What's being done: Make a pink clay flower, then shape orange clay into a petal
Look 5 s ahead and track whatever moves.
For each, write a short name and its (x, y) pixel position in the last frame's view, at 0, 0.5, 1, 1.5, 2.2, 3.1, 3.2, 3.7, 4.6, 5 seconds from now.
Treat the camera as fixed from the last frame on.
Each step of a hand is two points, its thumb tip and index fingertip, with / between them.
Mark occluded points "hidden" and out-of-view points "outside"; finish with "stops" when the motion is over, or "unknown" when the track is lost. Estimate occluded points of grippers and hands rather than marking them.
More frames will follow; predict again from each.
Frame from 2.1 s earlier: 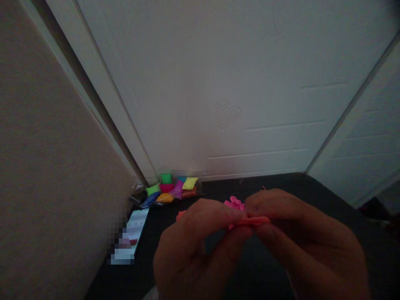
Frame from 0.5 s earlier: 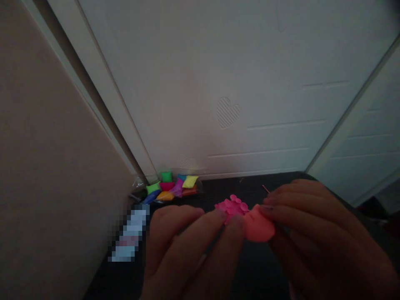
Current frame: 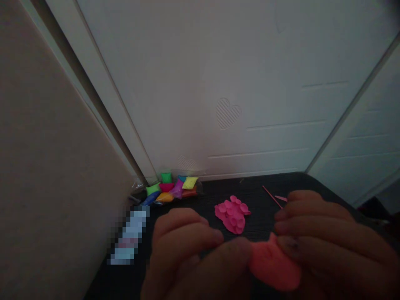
small orange clay petal: (274, 264) (274, 239) (255, 227) (256, 238) (257, 244) (292, 279) (292, 274) (285, 267) (278, 236) (269, 237)
left hand: (244, 250)/(257, 259) (258, 235)/(264, 230) (250, 237)/(253, 219) (254, 237)/(251, 226) (252, 252)/(248, 226) (252, 263)/(260, 241) outside/(277, 254) (277, 284)/(288, 256) (256, 252)/(285, 239) (253, 236)/(262, 231)
right hand: (267, 258)/(286, 253) (263, 240)/(268, 234) (260, 230)/(256, 224) (261, 241)/(251, 224) (264, 241)/(257, 236) (289, 275)/(284, 265) (287, 276)/(282, 265) (272, 257)/(273, 255) (267, 230)/(267, 232) (262, 238)/(261, 236)

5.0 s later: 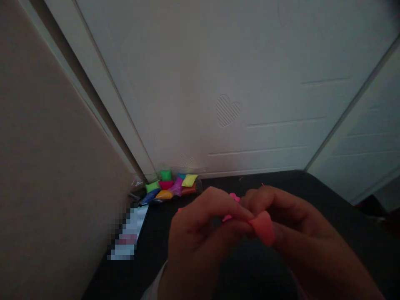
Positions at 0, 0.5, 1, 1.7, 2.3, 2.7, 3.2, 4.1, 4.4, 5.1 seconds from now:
small orange clay petal: (263, 227) (242, 202) (246, 199) (249, 202) (249, 201) (250, 200) (258, 201) (254, 200) (251, 201) (249, 209)
left hand: (247, 227)/(256, 222) (230, 195)/(235, 196) (237, 204)/(238, 193) (239, 210)/(240, 207) (241, 209)/(244, 199) (236, 211)/(242, 201) (243, 218)/(250, 203) (242, 216)/(253, 209) (247, 219)/(249, 202) (234, 218)/(243, 212)
right hand: (256, 229)/(255, 228) (259, 227)/(269, 203) (252, 215)/(247, 205) (251, 221)/(249, 208) (255, 218)/(254, 203) (250, 217)/(250, 203) (260, 209)/(256, 204) (256, 210)/(254, 203) (259, 210)/(252, 203) (277, 212)/(266, 199)

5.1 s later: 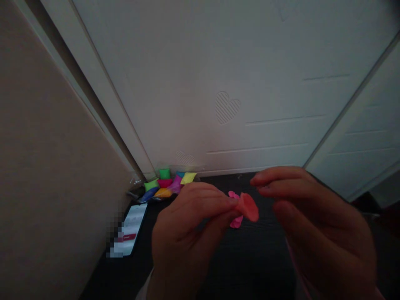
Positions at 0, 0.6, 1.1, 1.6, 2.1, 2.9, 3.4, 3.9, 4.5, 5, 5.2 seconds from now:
small orange clay petal: (248, 207) (246, 202) (237, 201) (234, 201) (233, 202) (252, 190) stops
left hand: (232, 216)/(242, 209) (233, 212)/(242, 206) (230, 208)/(233, 190) (217, 206)/(219, 205) (222, 214)/(220, 213) (222, 211)/(222, 215) (227, 217)/(225, 220) (230, 222)/(229, 223) (222, 213)/(220, 215) (224, 210)/(222, 212) (225, 210)/(222, 212)
right hand: (276, 209)/(264, 196) (248, 219)/(247, 203) unknown

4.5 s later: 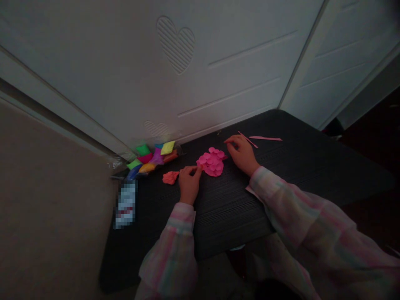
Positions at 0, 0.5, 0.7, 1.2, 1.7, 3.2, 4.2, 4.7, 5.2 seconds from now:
small orange clay petal: (226, 142) (226, 142) (226, 143) (210, 166) (201, 177) (200, 179) (202, 178) stops
left hand: (203, 168)/(203, 171) (205, 166)/(204, 168) (205, 166)/(204, 168) (202, 172)/(204, 175) (200, 178)/(202, 180) (201, 179)/(202, 184) (201, 180)/(203, 181) (200, 179)/(202, 182) (198, 180)/(199, 175)
right hand: (230, 145)/(224, 144) (229, 146)/(223, 145) (229, 146)/(224, 145) (212, 169)/(208, 165) (204, 181)/(201, 176) (202, 182)/(201, 179) (203, 178)/(201, 177) stops

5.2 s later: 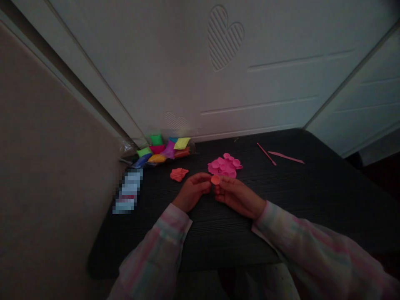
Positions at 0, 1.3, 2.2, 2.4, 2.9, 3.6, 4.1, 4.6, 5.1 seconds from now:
small orange clay petal: (215, 180) (198, 166) (196, 169) (217, 179) stops
left hand: (210, 184)/(212, 179) (200, 171)/(201, 172) (202, 174)/(201, 172) (215, 184)/(215, 181) (216, 185)/(216, 183) (214, 185)/(217, 182) stops
right hand: (218, 182)/(214, 181) (215, 184)/(210, 189) (217, 182)/(212, 183) (220, 181)/(218, 170) (220, 184)/(215, 180) stops

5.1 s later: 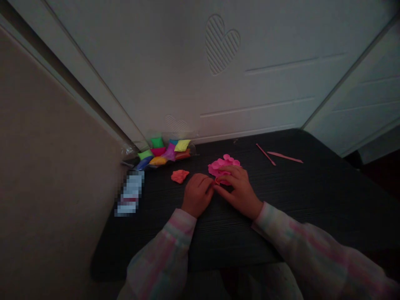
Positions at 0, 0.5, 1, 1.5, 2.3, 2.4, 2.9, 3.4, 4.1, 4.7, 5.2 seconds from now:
left hand: (213, 185)/(215, 184) (215, 185)/(217, 183) (216, 183)/(219, 184) (216, 184)/(218, 183) (215, 183)/(218, 182) (214, 182)/(218, 181) (213, 183)/(217, 183) (215, 185)/(217, 185) (216, 186)/(217, 183) (211, 183)/(213, 175) (210, 182)/(210, 178)
right hand: (217, 187)/(217, 182) (220, 182)/(218, 180) (221, 185)/(216, 180) (219, 185)/(216, 180) (221, 180)/(218, 177) (221, 180)/(218, 178) (219, 183)/(217, 180) (219, 186)/(217, 181) (219, 186)/(217, 183) (221, 186)/(216, 179) (243, 152)/(239, 148)

